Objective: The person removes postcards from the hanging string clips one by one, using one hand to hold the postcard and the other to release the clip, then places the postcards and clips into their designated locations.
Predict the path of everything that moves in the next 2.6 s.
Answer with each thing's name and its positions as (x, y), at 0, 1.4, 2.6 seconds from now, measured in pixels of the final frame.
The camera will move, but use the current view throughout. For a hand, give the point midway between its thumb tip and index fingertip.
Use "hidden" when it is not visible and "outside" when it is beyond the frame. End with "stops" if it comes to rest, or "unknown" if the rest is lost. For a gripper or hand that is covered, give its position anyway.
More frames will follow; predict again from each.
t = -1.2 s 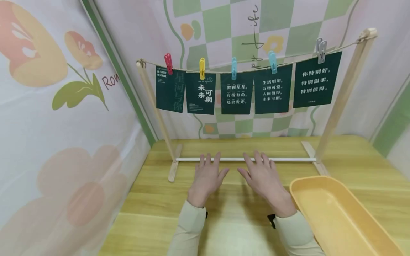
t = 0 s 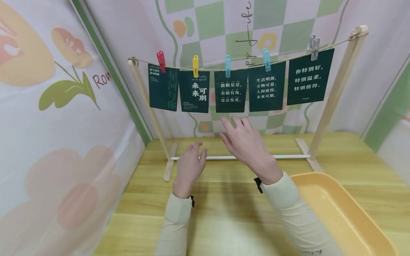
left hand: (212, 146) (173, 122) (160, 93)
right hand: (230, 126) (189, 71) (168, 48)

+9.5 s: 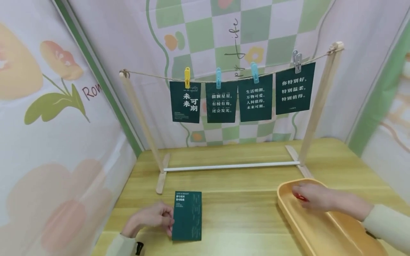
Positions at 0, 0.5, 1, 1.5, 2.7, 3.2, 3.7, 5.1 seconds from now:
dark green postcard with faint vertical characters: (187, 215) (189, 225) stops
left hand: (181, 224) (183, 231) (186, 233) (186, 231) (182, 181) (180, 164) (177, 151) (178, 118)
right hand: (308, 201) (306, 200) (305, 203) (308, 200) (281, 138) (265, 123) (254, 110) (207, 78)

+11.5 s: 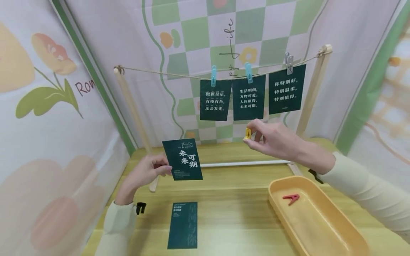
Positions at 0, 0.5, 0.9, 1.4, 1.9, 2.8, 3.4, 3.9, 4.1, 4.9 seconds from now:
dark green postcard with four large white characters: (183, 160) (181, 169) (180, 187) (176, 205) (178, 217) (181, 223) (183, 225) stops
yellow clothespin: (248, 133) (251, 141) (256, 146) (265, 153) (277, 166) (292, 203) (293, 206) (294, 208) (303, 213) (303, 213)
left hand: (180, 170) (176, 179) (173, 196) (169, 214) (170, 224) (176, 227) (178, 229) (179, 228) (178, 224) (186, 190)
right hand: (254, 138) (258, 144) (261, 150) (272, 157) (283, 171) (297, 206) (307, 212) (305, 211) (299, 201) (277, 139)

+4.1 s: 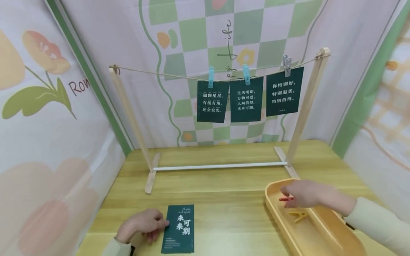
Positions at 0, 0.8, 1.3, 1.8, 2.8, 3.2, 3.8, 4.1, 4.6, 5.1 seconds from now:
left hand: (174, 227) (182, 193) (191, 178) (195, 161) (198, 135) (200, 124) (205, 115) (206, 113) (206, 115) (209, 117)
right hand: (296, 204) (275, 142) (262, 124) (252, 103) (224, 73) (222, 68) (222, 66) (220, 67) (217, 70) (217, 71)

